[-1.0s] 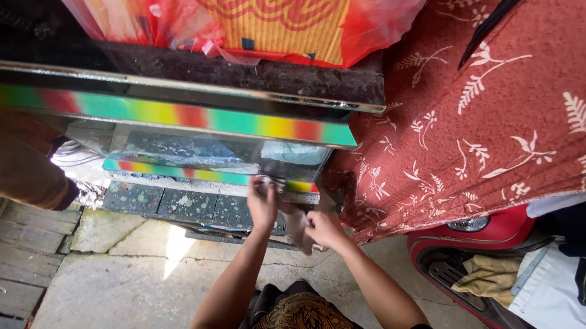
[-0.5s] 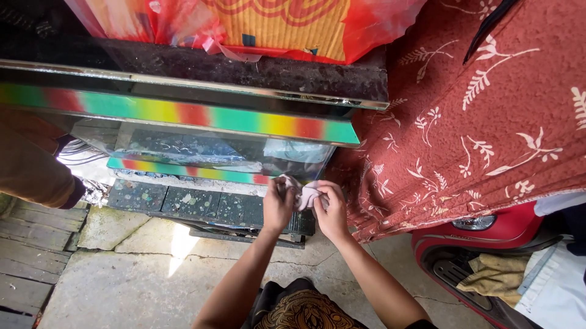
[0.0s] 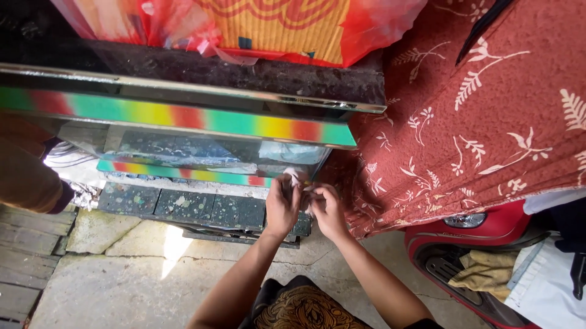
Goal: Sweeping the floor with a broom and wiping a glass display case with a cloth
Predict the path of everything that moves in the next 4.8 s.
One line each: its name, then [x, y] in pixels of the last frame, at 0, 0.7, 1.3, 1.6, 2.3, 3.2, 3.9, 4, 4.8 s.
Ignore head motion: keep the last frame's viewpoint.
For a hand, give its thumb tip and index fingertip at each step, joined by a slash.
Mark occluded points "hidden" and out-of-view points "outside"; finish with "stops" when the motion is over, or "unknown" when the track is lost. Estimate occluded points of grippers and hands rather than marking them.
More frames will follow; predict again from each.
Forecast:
pale pink wiping cloth: [300, 187] [267, 201] [300, 220] [293, 214] [295, 201] [217, 194] [208, 213] [199, 212] [72, 206]
left hand: [300, 187]/[290, 179] [252, 204]/[237, 192] [302, 230]/[294, 220] [297, 228]/[294, 210] [295, 213]/[296, 200] [235, 200]/[233, 191] [225, 230]/[227, 221] [207, 227]/[208, 217] [103, 202]/[95, 200]
right hand: [310, 201]/[312, 195] [291, 233]/[286, 212] [303, 236]/[302, 226] [304, 248]/[302, 228] [304, 253]/[304, 224] [306, 259]/[299, 231] [255, 248]/[258, 215] [253, 246]/[260, 213] [252, 252]/[258, 210]

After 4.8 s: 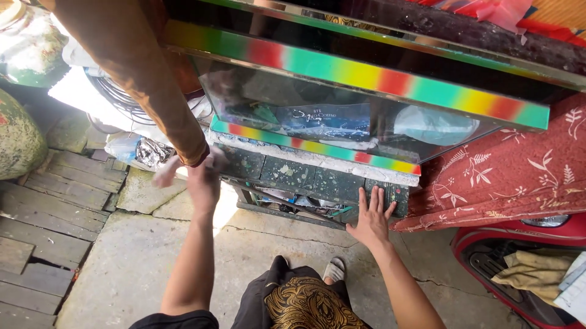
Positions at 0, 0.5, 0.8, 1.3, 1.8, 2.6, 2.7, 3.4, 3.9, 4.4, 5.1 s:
pale pink wiping cloth: [194, 164] [230, 157] [304, 183] [282, 174] [378, 201] [332, 191] [333, 189] [391, 195] [377, 194] [373, 202] [329, 181]
left hand: [220, 164]/[214, 161] [248, 164]/[240, 155] [311, 210]/[318, 194] [297, 199]/[294, 185] [380, 222]/[393, 206] [336, 198]/[340, 194] [335, 198]/[337, 193] [394, 209]/[400, 199] [382, 204]/[386, 200] [375, 211]/[379, 208] [331, 189]/[334, 180]
right hand: [349, 228]/[361, 188] [347, 229]/[362, 188] [344, 224]/[363, 189] [354, 223]/[375, 195] [383, 225]/[402, 199] [394, 220]/[395, 195] [395, 219]/[393, 196] [404, 219]/[414, 192] [402, 224]/[407, 195] [395, 221]/[399, 199] [381, 215]/[395, 191]

